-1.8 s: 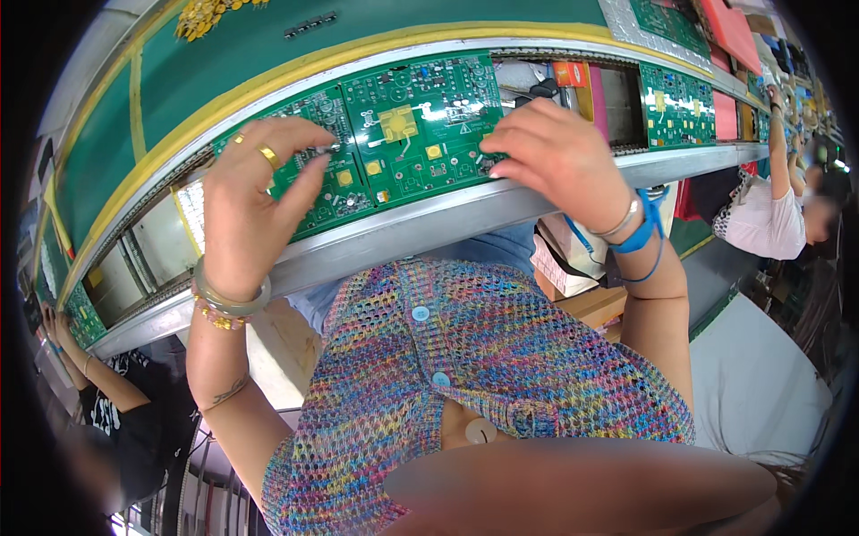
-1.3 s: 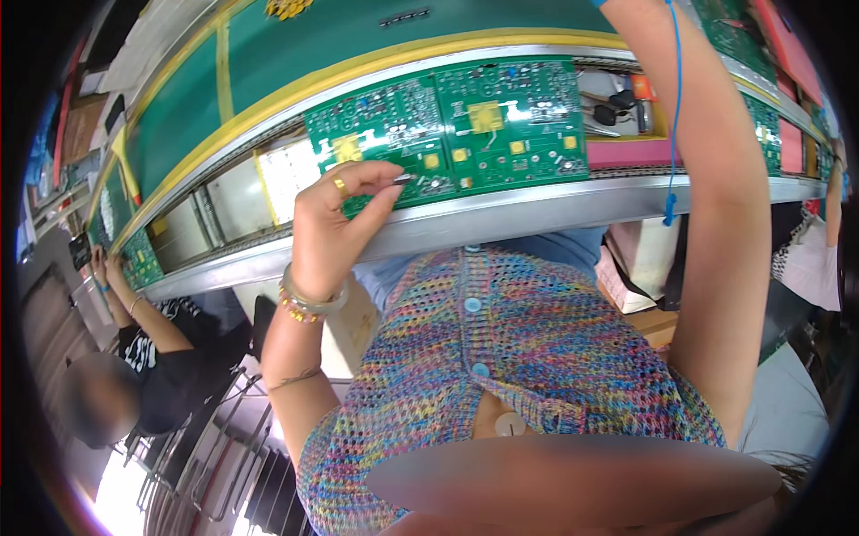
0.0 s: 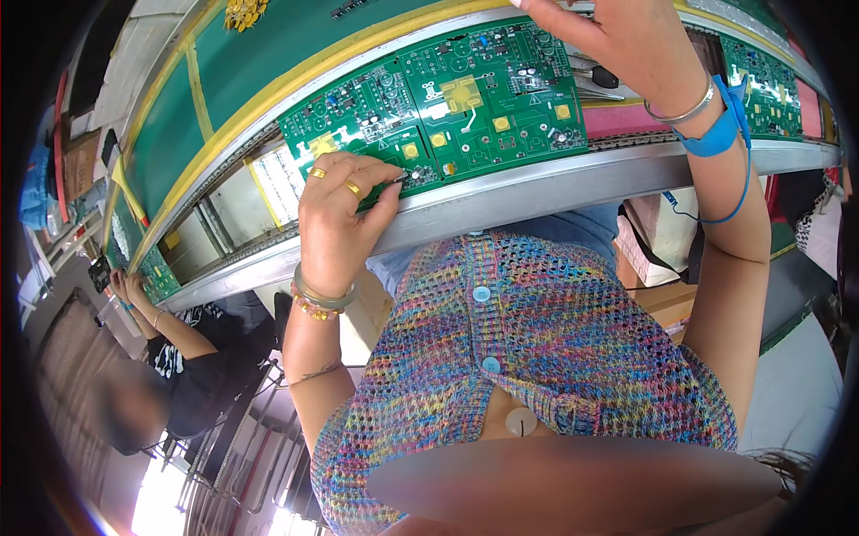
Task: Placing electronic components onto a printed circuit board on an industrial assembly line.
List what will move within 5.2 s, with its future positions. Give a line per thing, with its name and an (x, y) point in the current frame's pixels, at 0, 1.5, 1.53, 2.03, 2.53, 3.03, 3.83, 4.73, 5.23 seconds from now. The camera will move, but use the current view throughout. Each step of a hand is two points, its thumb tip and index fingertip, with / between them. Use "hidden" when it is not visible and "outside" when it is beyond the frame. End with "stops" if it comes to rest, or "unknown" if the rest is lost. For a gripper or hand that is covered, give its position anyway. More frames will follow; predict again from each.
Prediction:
green circuit board panel: (421, 118) (429, 120) (432, 117) (608, 86) (691, 82) (782, 96) (800, 107) stops
left hand: (394, 189)/(395, 172) (303, 180)/(293, 174) (311, 178)/(299, 170) (484, 132)/(461, 108) (481, 112)/(474, 113) (483, 119)/(480, 122) (467, 110)/(468, 112) (411, 44)/(397, 5) (405, 58)/(383, 20)
right hand: (535, 1)/outside (596, 147)/(588, 126) (599, 156)/(590, 134) (476, 194)/(468, 171) (565, 145)/(565, 131) (703, 114)/(699, 109) (622, 54)/(624, 45) (458, 193)/outside unknown

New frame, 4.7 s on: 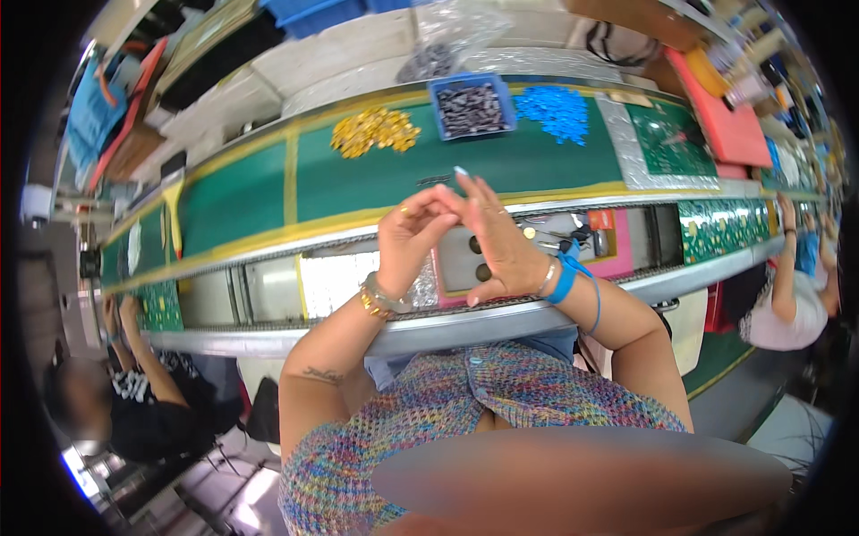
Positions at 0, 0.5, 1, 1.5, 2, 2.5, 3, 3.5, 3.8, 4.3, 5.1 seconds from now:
left hand: (449, 219)/(446, 189) (449, 231)/(441, 203) (416, 215)/(438, 228) (418, 220)/(448, 216) (440, 233)/(451, 210) (426, 215)/(447, 204) (396, 195)/(396, 236) (377, 192)/(384, 248) (382, 190)/(393, 247) stops

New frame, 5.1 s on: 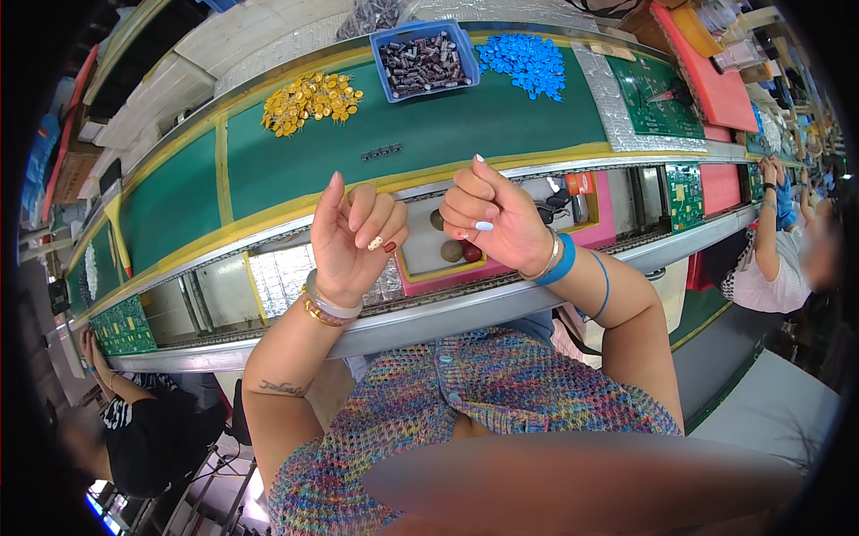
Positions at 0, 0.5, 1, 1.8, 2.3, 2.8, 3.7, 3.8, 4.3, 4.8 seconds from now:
green circuit board panel: (119, 330) (119, 330) (217, 296) (388, 262) (392, 255) stops
small black chip component: hidden hidden (403, 148) (398, 144) (458, 200) hidden hidden hidden hidden hidden
small black chip component: hidden hidden (366, 157) (366, 157) (366, 152) (365, 155) (333, 243) (335, 242) stops
blue disc capacitor: hidden hidden hidden hidden hidden hidden (534, 85) (534, 83) (516, 115) (497, 135)
left hand: (331, 168)/(346, 229) (339, 170)/(353, 231) (208, 271)/(176, 272) (340, 251)/(325, 226) (368, 155)/(365, 147) (365, 155)/(362, 150) (334, 247)/(331, 237) (335, 246)/(331, 237) (338, 241)/(334, 234) (338, 241)/(339, 227)
right hand: (481, 151)/(495, 200) (486, 148)/(474, 188) (507, 129)/(476, 158) (410, 142)/(409, 132) (471, 200)/(470, 192) unknown

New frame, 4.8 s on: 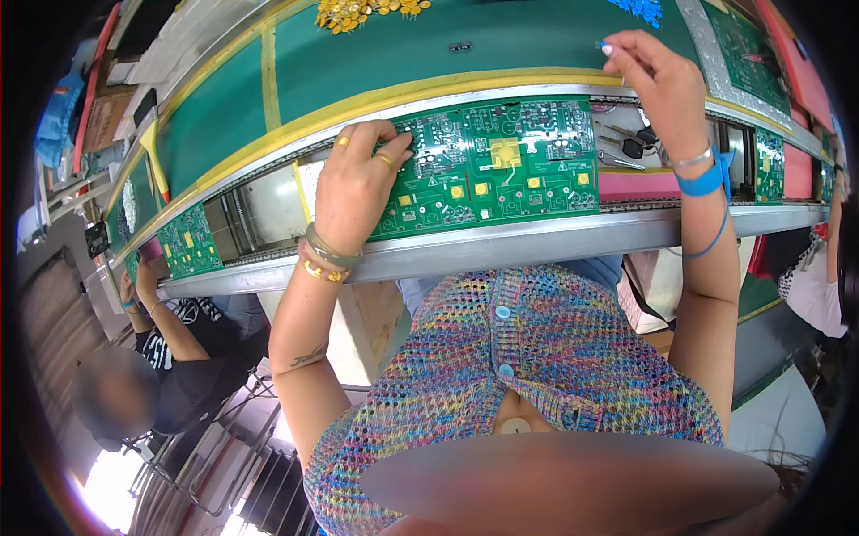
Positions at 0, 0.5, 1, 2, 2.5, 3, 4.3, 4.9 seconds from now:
blue disc capacitor: (600, 46) (527, 127) (515, 113) (527, 112) stops
yellow disc varistor: hidden hidden hidden hidden (388, 63) (483, 215) (490, 214) (490, 214)
blue disc capacitor: hidden hidden hidden hidden hidden hidden (591, 13) (423, 123)
left hand: (404, 150)/(406, 133) (341, 29)/(327, 30) (324, 23)/(319, 13) (342, 20)/(332, 24) (384, 67)/(372, 64) (472, 227)/(465, 225) (396, 82)/(376, 84) (392, 5)/(378, 7)
right hand: (613, 51)/(611, 47) (540, 129)/(553, 129) (539, 111)/(553, 116) unknown

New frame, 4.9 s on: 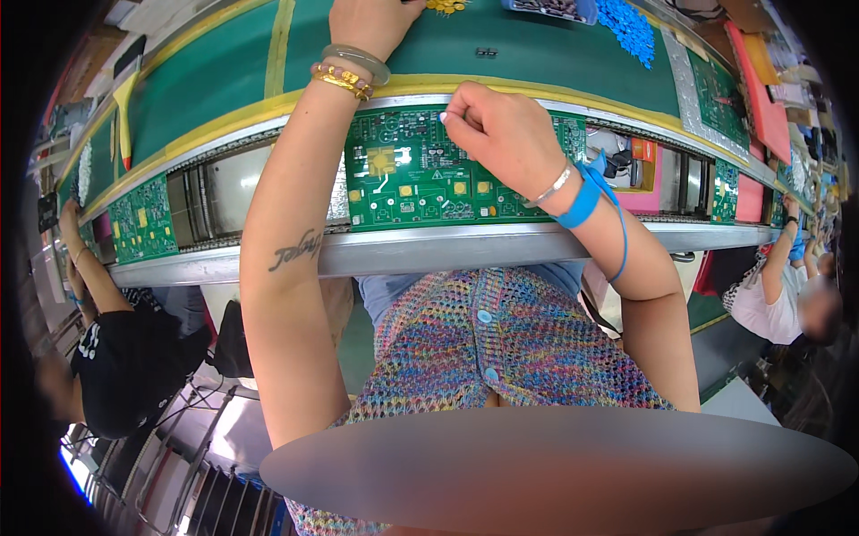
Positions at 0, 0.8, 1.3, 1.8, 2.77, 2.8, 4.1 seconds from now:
blue disc capacitor: (442, 115) (420, 118) (412, 120) stops
yellow disc varistor: hidden (392, 50) (388, 107) (353, 225) (361, 219) (353, 222) (353, 222)
left hand: (416, 2)/(401, 1) (381, 58)/(379, 50) (388, 116)/(374, 113) (351, 235)/(343, 235) (358, 231)/(347, 230) (359, 227)/(346, 224) outside
right hand: (449, 119)/(461, 121) (436, 121)/(448, 122) (456, 77)/(483, 76) outside (578, 66)/(589, 56) (576, 77)/(583, 66) (565, 211)/(573, 204)

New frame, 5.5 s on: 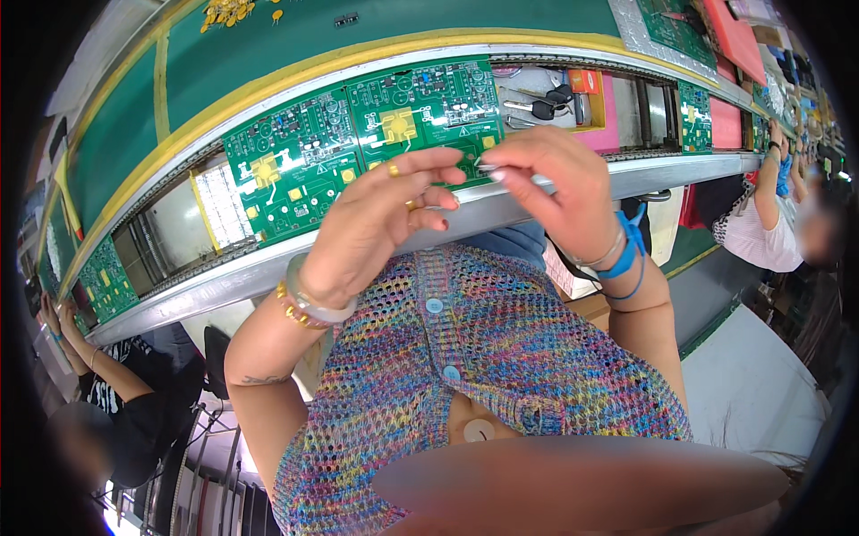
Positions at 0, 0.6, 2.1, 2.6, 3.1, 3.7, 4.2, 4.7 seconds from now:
small black cylindrical capacitor: (479, 162) (498, 162) hidden hidden hidden hidden (494, 163) (494, 163)
small black cylindrical capacitor: hidden (401, 210) hidden (335, 237) (339, 199) (338, 206) (345, 199) (345, 201)
left hand: (421, 170)/(453, 160) (379, 205)/(403, 201) (344, 278)/(359, 268) (334, 249)/(327, 228) (332, 213)/(332, 196) (335, 216)/(332, 200) (338, 212)/(338, 195) (337, 210)/(340, 195)
right hand: (495, 180)/(493, 162) (512, 167)/(507, 155) (383, 189)/(372, 178) (396, 188)/(373, 181) (397, 187)/(374, 182) (421, 213)/(391, 199) (436, 246)/(415, 238) (432, 250)/(412, 240)

